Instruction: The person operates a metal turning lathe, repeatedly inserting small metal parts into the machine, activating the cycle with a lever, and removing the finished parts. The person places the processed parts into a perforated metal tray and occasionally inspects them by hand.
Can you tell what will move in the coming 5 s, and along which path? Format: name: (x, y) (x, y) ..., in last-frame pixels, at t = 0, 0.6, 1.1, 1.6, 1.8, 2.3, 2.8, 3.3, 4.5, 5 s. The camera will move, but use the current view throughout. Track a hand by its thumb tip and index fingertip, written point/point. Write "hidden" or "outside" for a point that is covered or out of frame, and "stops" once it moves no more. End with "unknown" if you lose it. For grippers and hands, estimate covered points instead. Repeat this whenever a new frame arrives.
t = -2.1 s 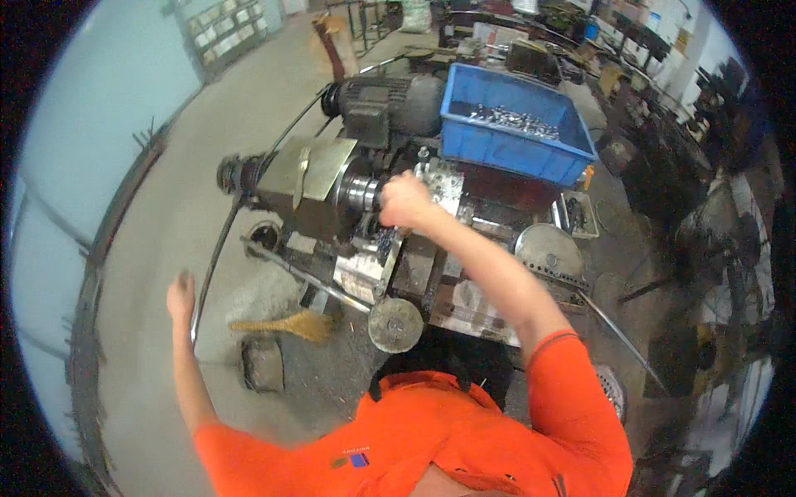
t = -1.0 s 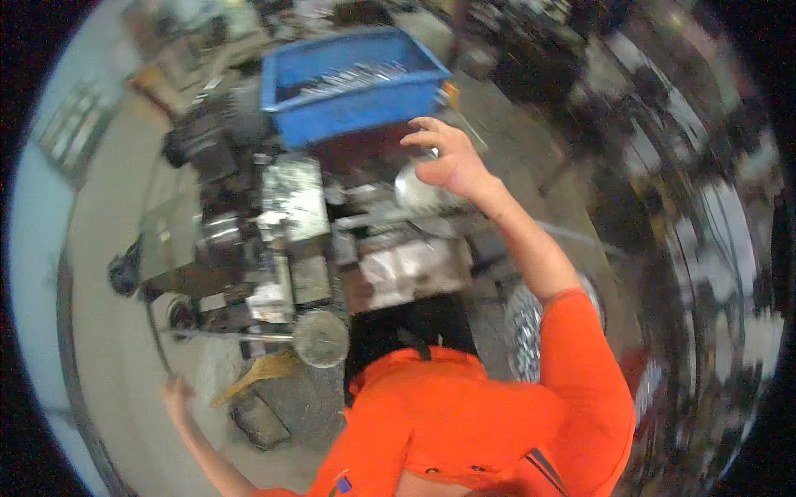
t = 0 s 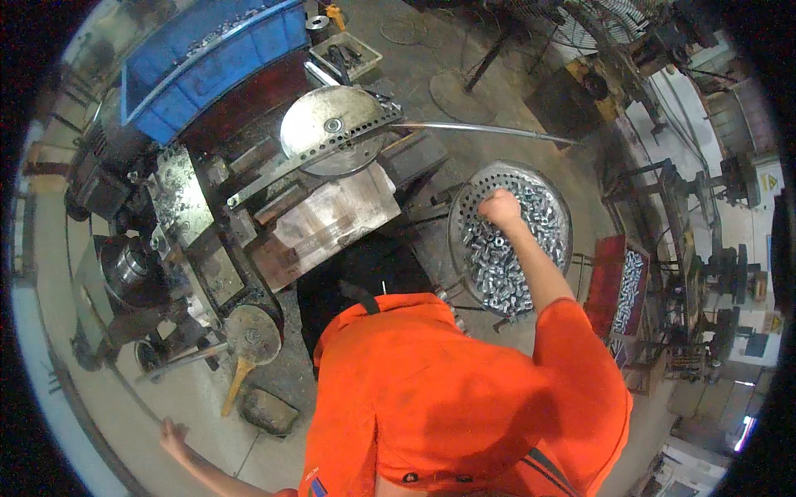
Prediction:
long curved metal lever: (131, 390) (158, 461) (158, 461) (165, 431) (167, 425) (153, 439) (152, 424) stops
metal feed lever with large disc: (488, 128) (488, 128) (488, 128) (488, 128) (488, 128) (488, 128) (488, 128) (491, 135) (473, 138) (485, 130)
small shiny metal part: (485, 199) (279, 234) (221, 277) (161, 226) (162, 231) (161, 222) (162, 236) stops
left hand: (167, 418)/(167, 416) (245, 251)/(277, 250) (219, 312)/(212, 299) (205, 446)/(199, 449) (204, 442)/(202, 448) (173, 457)/(170, 457) (220, 365)/(214, 361) (160, 371)/(166, 368) (167, 349)/(175, 351) (214, 351)/(207, 357)
right hand: (485, 205)/(487, 202) (310, 267)/(275, 264) (241, 302)/(227, 294) (162, 245)/(162, 238) (160, 249)/(161, 242) (162, 246)/(159, 240) (365, 134)/(352, 122) (507, 149)/(512, 137) (503, 150)/(506, 136) (451, 208)/(446, 183)

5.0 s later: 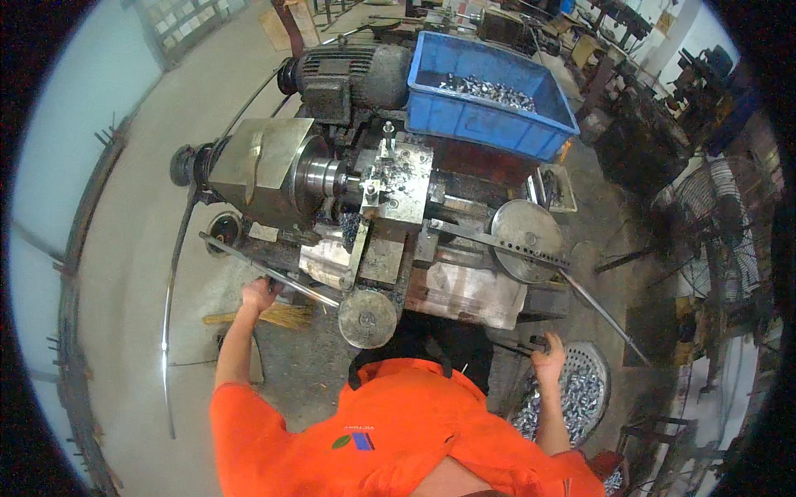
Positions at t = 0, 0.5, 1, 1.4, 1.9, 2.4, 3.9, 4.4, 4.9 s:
long curved metal lever: (173, 267) (173, 267) (173, 267) (167, 272) (191, 261) (190, 251) (178, 250) (188, 249) (185, 254)
left hand: (277, 286)/(264, 282) (282, 295)/(270, 289) (168, 294)/(159, 288) (167, 307)/(160, 318) (196, 318)/(191, 323) (195, 307)/(193, 305) (181, 301)/(179, 296) (187, 300)/(185, 300) (189, 304)/(187, 302)
right hand: (541, 352)/(551, 332) (546, 310)/(547, 294) (358, 192)/(357, 183) (348, 194)/(350, 188) (364, 182)/(373, 173) (516, 191)/(510, 162) (564, 377)/(568, 371) (566, 381)/(568, 376) (569, 375)/(574, 369)

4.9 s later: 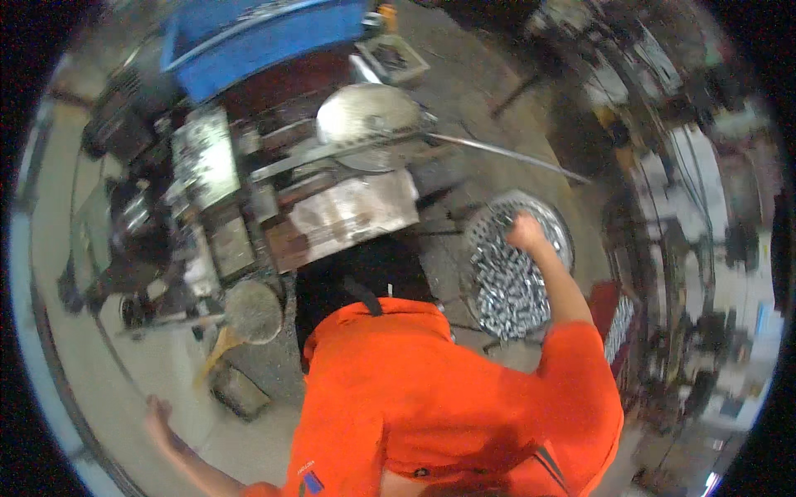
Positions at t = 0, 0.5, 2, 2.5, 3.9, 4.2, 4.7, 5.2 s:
long curved metal lever: (117, 358) (114, 383) (98, 416) (102, 435) stops
metal feed lever with large disc: (510, 153) (510, 153) (510, 153) (510, 153) (488, 205) (488, 201) (492, 202) (484, 198)
lathe tool slide block: (206, 158) (206, 158) (206, 158) (206, 158) (210, 156) (246, 134) stops
small shiny metal part: (511, 221) hidden (155, 191) (159, 196) stops
left hand: (151, 392)/(152, 391) (157, 389)/(157, 389) (148, 423)/(148, 427) (176, 355)/(168, 354) (143, 324)/(156, 318) (199, 319)/(190, 323) (213, 319)/(206, 318) (214, 316)/(204, 317)
right hand: (515, 234)/(519, 226) (409, 182)/(388, 170) (171, 199)/(175, 191) (336, 134)/(326, 120) (511, 238)/(517, 234) (511, 235)/(517, 232) (513, 238)/(520, 234) (503, 232)/(507, 209)

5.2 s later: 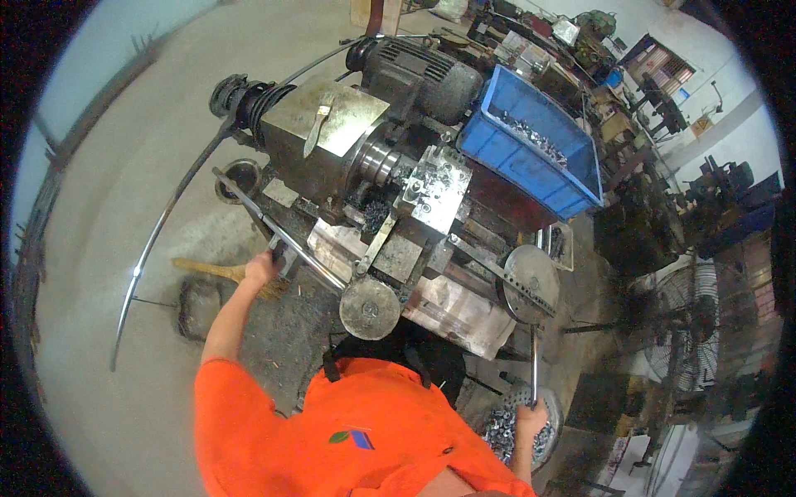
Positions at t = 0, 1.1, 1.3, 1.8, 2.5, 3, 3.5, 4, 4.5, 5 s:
long curved metal lever: (159, 226) (166, 214) (167, 218) (162, 221) (194, 254) stops
metal feed lever with large disc: (535, 376) (587, 354) stops
small shiny metal part: (400, 171) (396, 167) (391, 168) (388, 166) (425, 218) (437, 266) (438, 271) (435, 269) (448, 279) (441, 286)
left hand: (280, 263)/(269, 253) (137, 249)/(143, 265) (139, 250)/(142, 268) (138, 248)/(144, 266) (237, 264)/(230, 241) (427, 293)/(438, 243) (431, 294)/(437, 247) (429, 296)/(435, 247) (427, 289)/(437, 256) (424, 293)/(437, 265)
right hand: (524, 408)/(538, 395) (407, 189)/(401, 176) (392, 184)/(390, 180) (391, 176)/(396, 176) (463, 233)/(429, 236) (502, 290)/(446, 278) (473, 293)/(440, 289) (457, 312)/(430, 290) (446, 324)/(444, 296) (437, 332)/(440, 306)

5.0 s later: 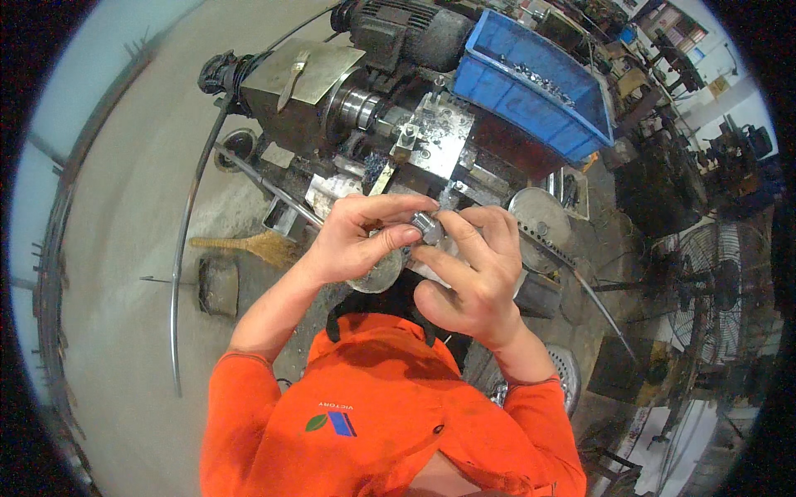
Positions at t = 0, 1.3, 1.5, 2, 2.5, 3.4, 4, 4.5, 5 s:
small shiny metal part: (427, 227) (445, 228) (449, 230) (384, 233) (364, 221) (322, 217) (309, 210) (368, 209) (427, 239)
left hand: (414, 238)/(427, 207) (426, 239)/(437, 207) (430, 237)/(435, 212) (374, 236)/(377, 225) (357, 226)/(356, 213) (313, 203)/(313, 191) (306, 211)/(306, 198) (365, 215)/(377, 208) (431, 227)/(435, 249)
right hand: (429, 281)/(429, 251) (440, 277)/(445, 246) (440, 283)/(447, 255) (503, 321)/(508, 309) (533, 269)/(545, 258) (534, 355)/(545, 347) (544, 382)/(548, 381) (551, 354)/(552, 338) (434, 291)/(426, 256)

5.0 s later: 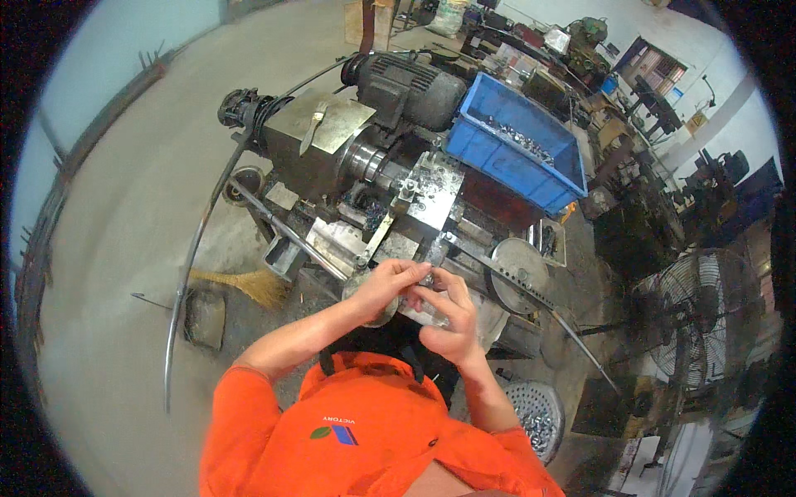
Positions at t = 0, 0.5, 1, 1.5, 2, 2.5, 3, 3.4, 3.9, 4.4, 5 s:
long curved metal lever: (193, 246) (193, 246) (195, 236) (191, 217) (171, 195) (191, 198) stops
straight metal lever with round hub: (289, 232) (289, 232) (289, 232) (289, 232) (289, 232) (289, 232) (286, 231) (281, 230) (274, 231) (282, 233) (275, 242)
metal feed lever with large disc: (585, 350) (585, 350) (585, 350) (585, 350) (585, 350) (591, 352) (571, 360) (510, 375) (503, 370) (573, 361) (575, 362)
lathe tool slide block: (430, 190) (430, 190) (430, 190) (430, 190) (430, 190) (430, 190) (427, 190) (422, 189) (412, 187) (423, 195) (420, 198)
small shiny metal part: (425, 276) (384, 244) (386, 175) (389, 171) stops
left hand: (428, 267)/(430, 287) (379, 250)/(372, 249) (191, 280)/(182, 263) (169, 266)/(165, 262) (172, 216)/(169, 209) (264, 255)/(261, 247) (257, 196)/(256, 204) (260, 199)/(258, 201) (256, 199)/(257, 208) (264, 199)/(263, 205) (288, 259)/(276, 260)
right hand: (429, 323)/(422, 291) (398, 281)/(385, 258) (393, 187)/(390, 182) (390, 176)/(398, 177) (423, 186)/(424, 179) (557, 317)/(560, 306) (567, 368)/(573, 365) (498, 401)/(498, 401) (490, 402)/(491, 398) (566, 364)/(583, 352) (524, 371)/(531, 362)

